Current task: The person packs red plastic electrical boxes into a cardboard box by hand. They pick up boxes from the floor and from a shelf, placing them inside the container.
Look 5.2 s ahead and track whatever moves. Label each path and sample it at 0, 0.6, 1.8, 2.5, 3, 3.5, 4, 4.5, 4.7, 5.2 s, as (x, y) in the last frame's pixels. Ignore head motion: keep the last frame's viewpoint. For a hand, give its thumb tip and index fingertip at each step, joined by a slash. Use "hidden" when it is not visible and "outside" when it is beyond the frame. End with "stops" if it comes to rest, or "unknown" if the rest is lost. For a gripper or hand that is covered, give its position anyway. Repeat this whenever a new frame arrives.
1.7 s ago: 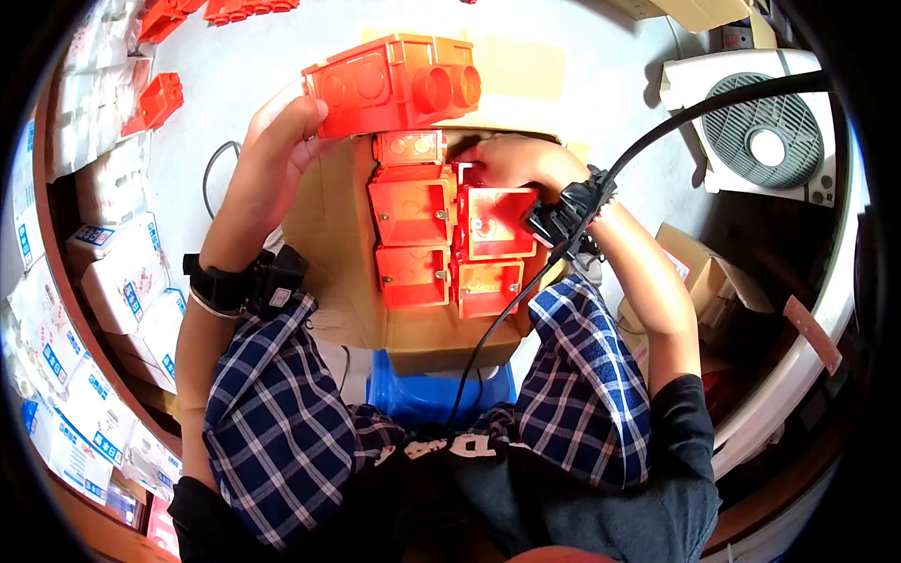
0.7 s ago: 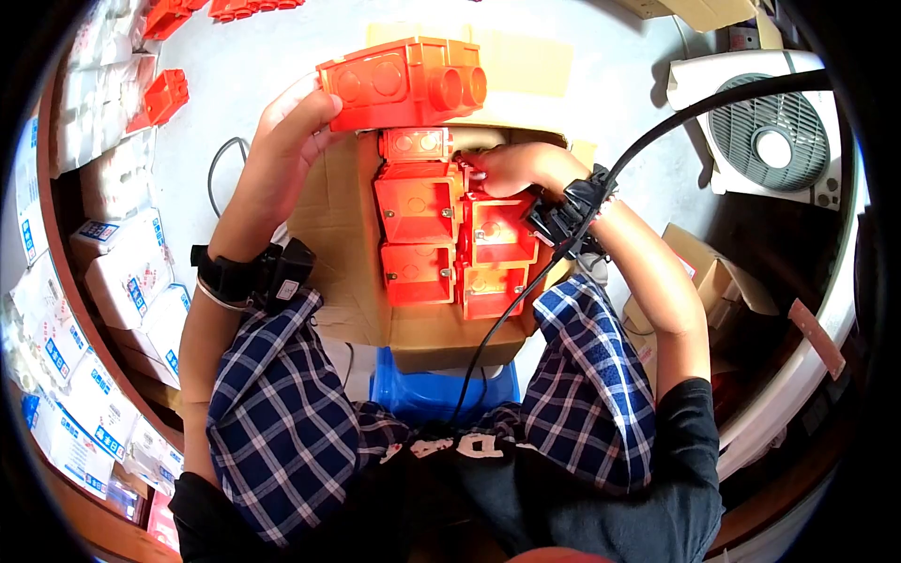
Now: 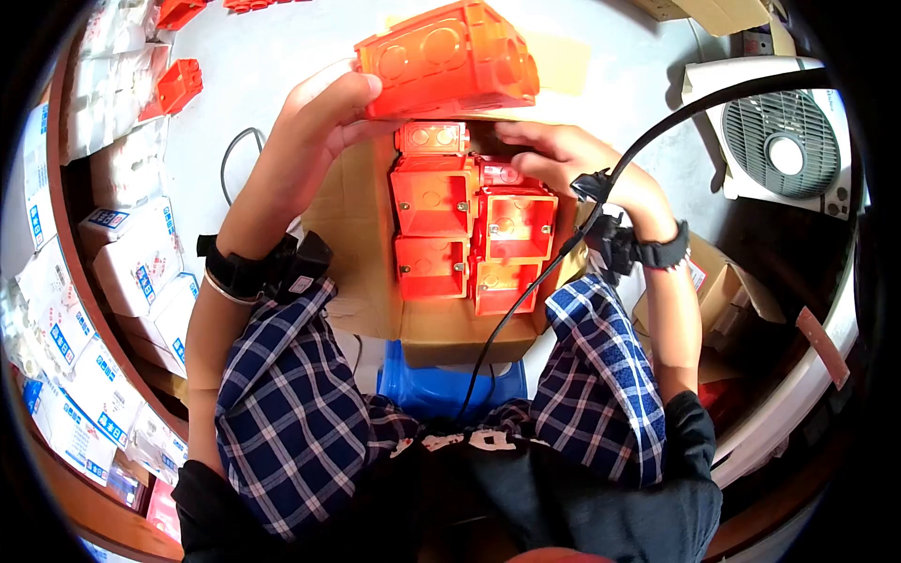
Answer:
red plastic electrical box: (448, 61) (524, 157) (514, 146) (504, 139) (516, 142) (516, 141) (515, 143) (512, 142) (512, 143) (528, 157)
left hand: (373, 69)/(405, 65) (478, 159)/(469, 140) (475, 146)/(464, 128) (462, 147)/(445, 155) (459, 152)/(440, 158) (460, 155)/(441, 157) (470, 141)/(452, 149) (500, 149)/(459, 149) (492, 148)/(462, 142) (492, 146)/(460, 140)
right hand: (515, 164)/(505, 147) (577, 180)/(577, 167) (543, 168)/(553, 161) (531, 179)/(506, 146) (535, 178)/(525, 156) (542, 182)/(529, 157) (545, 185)/(544, 168) (552, 164)/(558, 134) (555, 166)/(559, 134) (626, 163)/(635, 138)

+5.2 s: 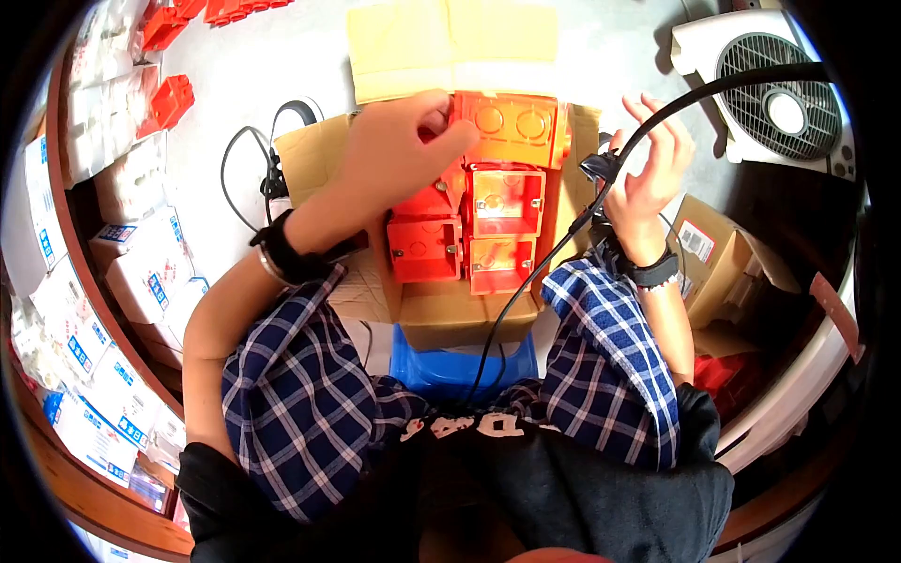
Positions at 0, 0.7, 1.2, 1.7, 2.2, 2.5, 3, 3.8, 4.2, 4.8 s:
red plastic electrical box: (510, 129) (449, 46) (448, 51) (446, 51) (455, 55) (457, 58) (450, 55) (473, 93) (458, 113) (393, 147)
left hand: (469, 122)/(440, 121) (362, 55)/(369, 82) (366, 64)/(368, 88) (364, 62)/(365, 85) (378, 68)/(381, 88) (380, 66)/(379, 88) (375, 66)/(382, 83) (411, 92)/(420, 81) (397, 104)/(408, 89) (303, 133)/(344, 115)
right hand: (615, 127)/(620, 100) (503, 139)/(501, 125) (507, 139)/(497, 136) (513, 153)/(507, 148) (504, 145)/(497, 138) (502, 156)/(503, 150) (495, 156)/(503, 143) (597, 117)/(581, 98) (623, 122)/(610, 101) (559, 190)/(540, 166)

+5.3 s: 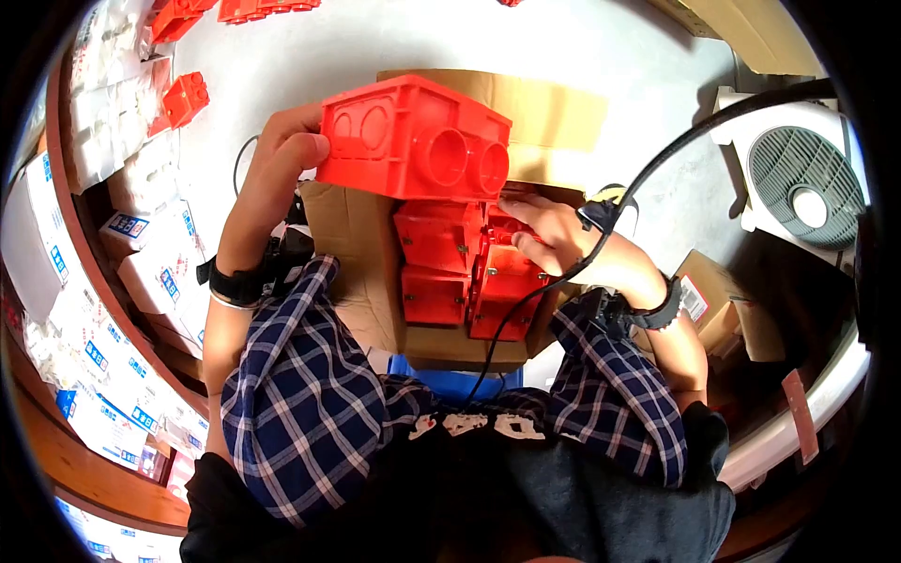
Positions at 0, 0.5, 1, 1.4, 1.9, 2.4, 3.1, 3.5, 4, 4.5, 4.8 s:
red plastic electrical box: (414, 138) (434, 144) (447, 151) (450, 149) (450, 147) (450, 147) (448, 144) (448, 141) (447, 141) (441, 149) (437, 157)
left hand: (318, 139)/(358, 128) (343, 134)/(385, 112) (354, 138)/(398, 112) (358, 135)/(402, 115) (361, 133)/(405, 111) (362, 131)/(400, 119) (361, 130)/(402, 118) (362, 127)/(401, 111) (361, 129)/(399, 111) (357, 139)/(397, 116) (353, 150)/(389, 124)
right hand: (531, 233)/(509, 197) (519, 231)/(513, 213) (515, 219)/(517, 219) (517, 213)/(510, 199) (513, 214)/(510, 193) (523, 230)/(513, 198) (519, 222)/(513, 202) (518, 222)/(519, 218) (517, 210)/(507, 198) (516, 202)/(519, 208) (514, 196)/(516, 202)

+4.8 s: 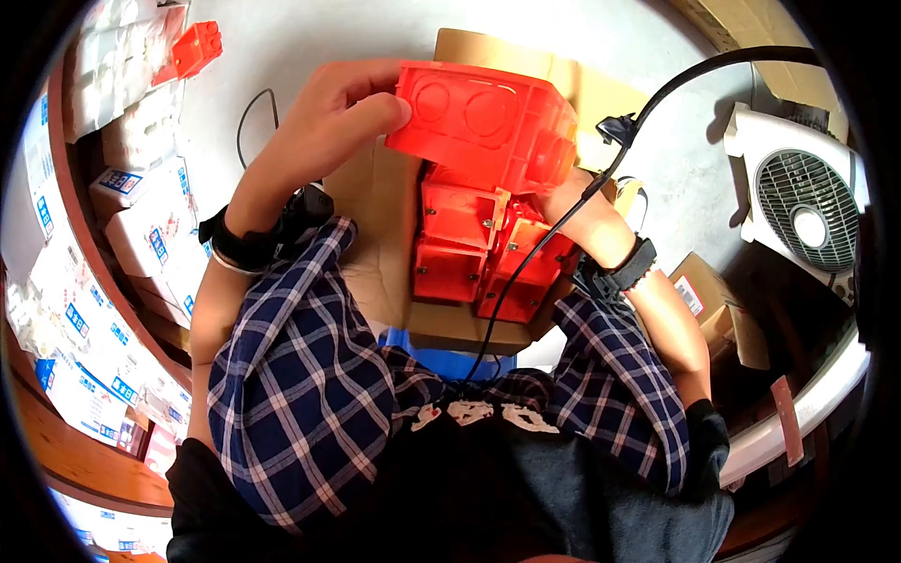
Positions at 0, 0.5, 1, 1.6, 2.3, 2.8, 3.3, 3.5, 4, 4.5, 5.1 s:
red plastic electrical box: (483, 125) (486, 145) (539, 175) (558, 160) (566, 170) (564, 161) (560, 154) (552, 150) (565, 159) (590, 170) (661, 176)
red plastic electrical box: (459, 177) (459, 177) (459, 177) (459, 177) (459, 177) (459, 177) (459, 177) (459, 177) (460, 119) (483, 124) (486, 190)
left hand: (395, 103)/(432, 84) (398, 127)/(435, 99) (488, 181)/(488, 151) (515, 167)/(508, 145) (511, 171)/(498, 153) (487, 177)/(491, 152) (487, 169)/(490, 154) (474, 165)/(487, 154) (456, 171)/(474, 145) (455, 151)/(473, 135) (420, 136)/(460, 113)
right hand: (534, 180)/(535, 186) (584, 193)/(573, 176) (631, 180)/(628, 168) (635, 170)/(634, 155) (589, 210)/(612, 152) (587, 195)/(615, 158) (592, 184)/(614, 138) (585, 187)/(602, 136) (590, 197)/(625, 146) (603, 209)/(647, 163) (633, 232)/(711, 208)

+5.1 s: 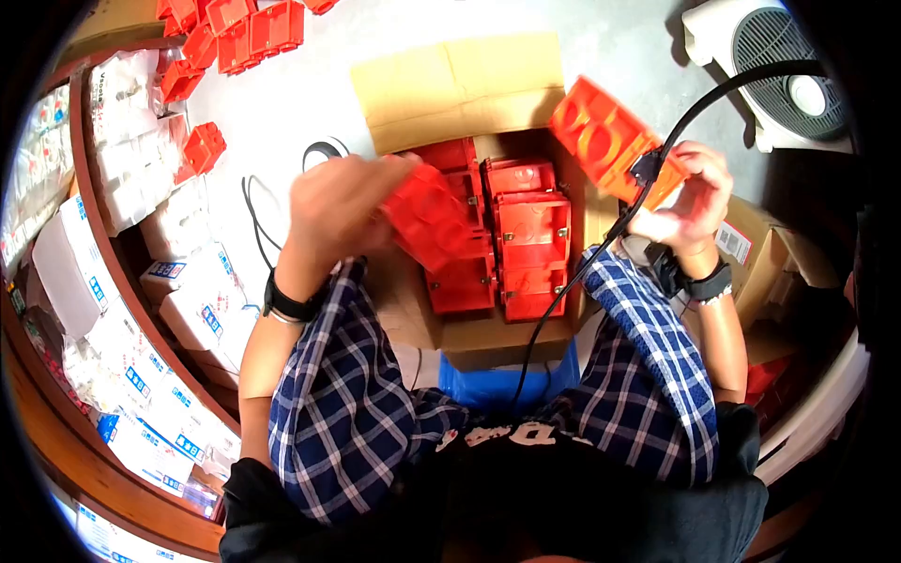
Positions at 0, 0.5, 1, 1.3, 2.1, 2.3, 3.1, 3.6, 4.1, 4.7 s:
red plastic electrical box: (615, 144) (638, 104) (635, 101) (639, 104) (654, 103) (654, 103) (654, 103) (654, 103) (654, 103) (658, 89)
red plastic electrical box: (427, 214) (350, 174) (327, 164) (334, 164) (334, 150) (338, 147) (355, 149) (365, 169) (361, 176) (370, 176)
red plastic electrical box: (448, 153) (448, 153) (448, 153) (448, 153) (448, 153) (448, 153) (450, 149) (536, 190) (578, 39) (582, 58)
left hand: (385, 185)/(408, 156) (315, 135)/(314, 124) (295, 129)/(301, 111) (304, 128)/(312, 110) (288, 125)/(299, 114) (286, 122)/(300, 110) (303, 120)/(313, 109) (337, 135)/(338, 122) (337, 135)/(346, 124) (343, 134)/(349, 121)
right hand: (615, 211)/(683, 154) (636, 139)/(658, 120) (637, 128)/(644, 116) (653, 113)/(653, 110) (528, 169)/(524, 153) (494, 169)/(481, 137) (466, 138)/(503, 160) (603, 204)/(606, 151) (585, 59)/(605, 35) (654, 98)/(686, 80)

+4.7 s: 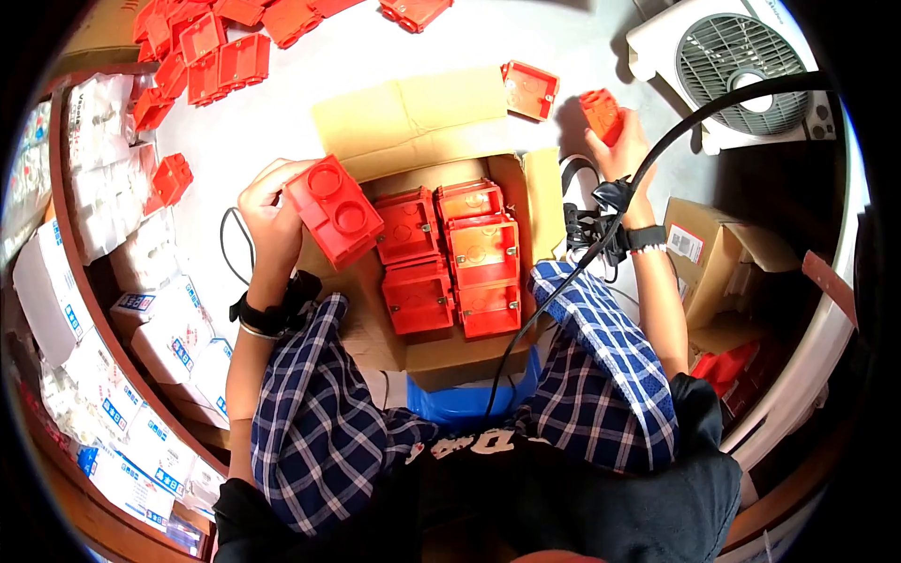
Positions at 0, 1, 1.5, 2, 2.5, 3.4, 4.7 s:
red plastic electrical box: (601, 115) (598, 102) (592, 111) (587, 105) (586, 106) (596, 114) (545, 108)
red plastic electrical box: (334, 211) (352, 220) (361, 222) (361, 221) (362, 221) (365, 219) (383, 232)
left hand: (311, 175)/(316, 162) (331, 188)/(331, 168) (330, 186)/(342, 164) (333, 186)/(344, 163) (335, 186)/(345, 165) (338, 183)/(349, 162) (361, 188)/(375, 169)
right hand: (596, 125)/(627, 106) (585, 137)/(589, 125) (578, 129)/(591, 119) (573, 126)/(573, 120) (580, 128)/(579, 117) (605, 122)/(608, 117) (527, 54)/(513, 18)

